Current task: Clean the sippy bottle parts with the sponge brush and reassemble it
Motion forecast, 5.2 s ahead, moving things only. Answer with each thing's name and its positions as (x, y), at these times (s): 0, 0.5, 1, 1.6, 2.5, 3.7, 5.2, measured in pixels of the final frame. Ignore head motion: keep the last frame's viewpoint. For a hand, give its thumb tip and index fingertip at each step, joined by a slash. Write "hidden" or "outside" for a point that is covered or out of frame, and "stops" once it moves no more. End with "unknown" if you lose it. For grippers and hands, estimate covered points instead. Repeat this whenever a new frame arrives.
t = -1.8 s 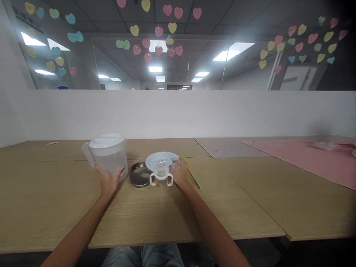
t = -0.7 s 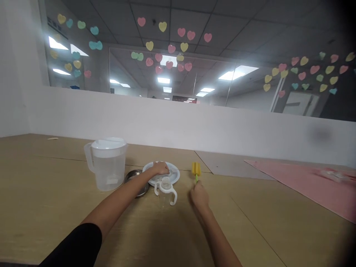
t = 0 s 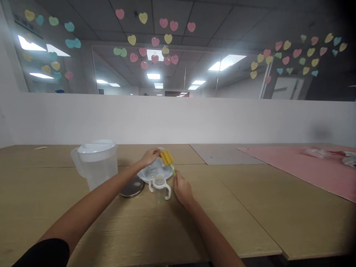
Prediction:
thin straw with white weight: hidden (158, 153) (153, 148) (136, 182) stops
clear bottle cap: (153, 172) (153, 172) (153, 172) (153, 172) (153, 154) (128, 173) (129, 175)
left hand: (161, 151)/(163, 154) (160, 153)/(158, 154) (154, 146)/(153, 149) (138, 167)/(136, 171) (154, 150)/(159, 148) (131, 177)/(134, 168) (151, 164)/(159, 152)

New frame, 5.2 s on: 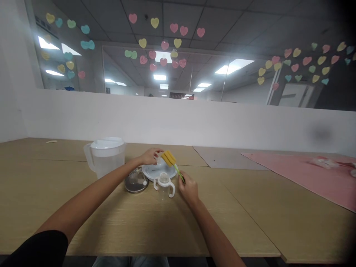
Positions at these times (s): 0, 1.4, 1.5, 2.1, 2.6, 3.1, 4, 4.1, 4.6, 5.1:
yellow sponge brush with green handle: (174, 164) (176, 158) (166, 157) (160, 162) (164, 164) (159, 156) (147, 170) (162, 158) (156, 176) (171, 163)
clear silicone nipple: (160, 157) (138, 180) hidden hidden hidden hidden hidden hidden hidden hidden
white screw collar ring: (171, 169) (171, 169) (171, 169) (167, 170) (165, 170) (151, 162) (136, 168) (135, 168) (133, 173) (132, 169)
left hand: (156, 163)/(164, 152) (138, 181)/(138, 181) (140, 180)/(139, 179) (138, 176)/(140, 173) (138, 176)/(141, 176) (152, 182)/(158, 177) (145, 178)/(144, 168) (143, 176)/(140, 165) (138, 180)/(140, 167) (137, 171)/(135, 164)
right hand: (181, 176)/(178, 171) (175, 168)/(171, 168) (171, 167)/(169, 168) (169, 172)/(168, 169) (171, 170)/(171, 168) (164, 165)/(161, 160) (148, 177)/(150, 171) (159, 170)/(159, 166) (165, 178)/(166, 174) (177, 169)/(178, 168)

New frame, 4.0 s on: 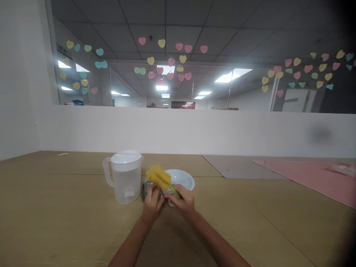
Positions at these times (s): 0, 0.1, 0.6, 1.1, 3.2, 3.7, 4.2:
yellow sponge brush with green handle: (167, 185) (180, 172) (175, 191) (188, 176) hidden hidden (245, 169)
white screw collar ring: (161, 185) (159, 185) (157, 190) (151, 185) (154, 198) stops
left hand: (163, 193)/(162, 183) (161, 191)/(158, 180) (158, 195)/(157, 181) (153, 186)/(151, 177) unknown
right hand: (169, 193)/(169, 186) (179, 185)/(177, 180) (184, 193)/(185, 188) (195, 182)/(196, 181) unknown

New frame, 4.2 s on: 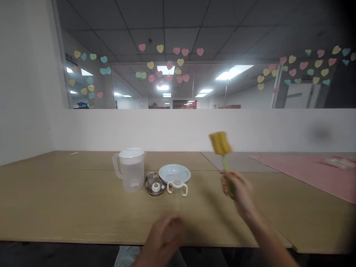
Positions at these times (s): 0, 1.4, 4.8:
yellow sponge brush with green handle: (224, 158) (198, 162) hidden
left hand: (182, 217)/(180, 203) (172, 192)/(168, 179) unknown
right hand: (226, 170)/(220, 173) (199, 174)/(200, 172) unknown

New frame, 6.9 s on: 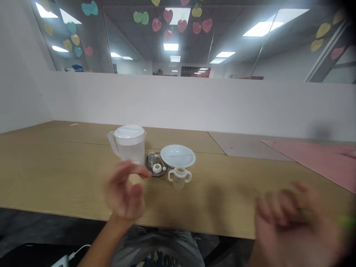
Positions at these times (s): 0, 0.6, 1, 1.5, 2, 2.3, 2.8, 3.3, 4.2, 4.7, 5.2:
yellow sponge brush with green handle: hidden (217, 168) (198, 182) (186, 149) (178, 152) (177, 150) (187, 156) (202, 165) (203, 167) (190, 182) (191, 186)
clear sippy bottle with white handles: (179, 178) (181, 178) (169, 169) (164, 145) (162, 146) (169, 145) (164, 142) (172, 147) (160, 174) (157, 175) (153, 177)
left hand: (141, 181)/(140, 164) (187, 180)/(181, 167) (174, 174)/(176, 159) (169, 148)/(174, 140) (166, 151)/(171, 142) (171, 151)/(178, 143) (166, 146)/(174, 140) (174, 154)/(182, 152) (163, 173)/(157, 159) (160, 176)/(154, 162) (158, 178)/(154, 167)

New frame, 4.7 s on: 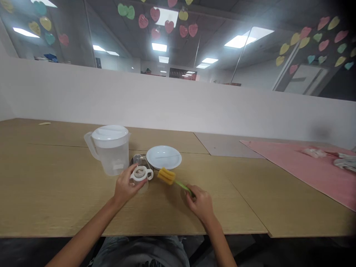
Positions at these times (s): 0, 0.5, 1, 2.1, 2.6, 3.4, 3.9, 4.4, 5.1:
yellow sponge brush with green handle: (175, 182) (176, 186) (216, 156) (190, 183) (201, 154) (161, 190) (163, 185) (194, 178) (201, 152)
left hand: (144, 178)/(138, 164) (142, 180)/(137, 169) (145, 183)/(142, 172) (146, 185)/(144, 174) (147, 185)/(144, 172) (140, 176)/(135, 166) (141, 178)/(136, 168) stops
right hand: (189, 190)/(185, 187) (189, 196)/(184, 196) (220, 169)/(219, 167) (204, 191)/(198, 189) (207, 162)/(205, 161) (169, 214)/(162, 196) (169, 201)/(165, 189) (201, 190)/(197, 181) (204, 162)/(202, 154)

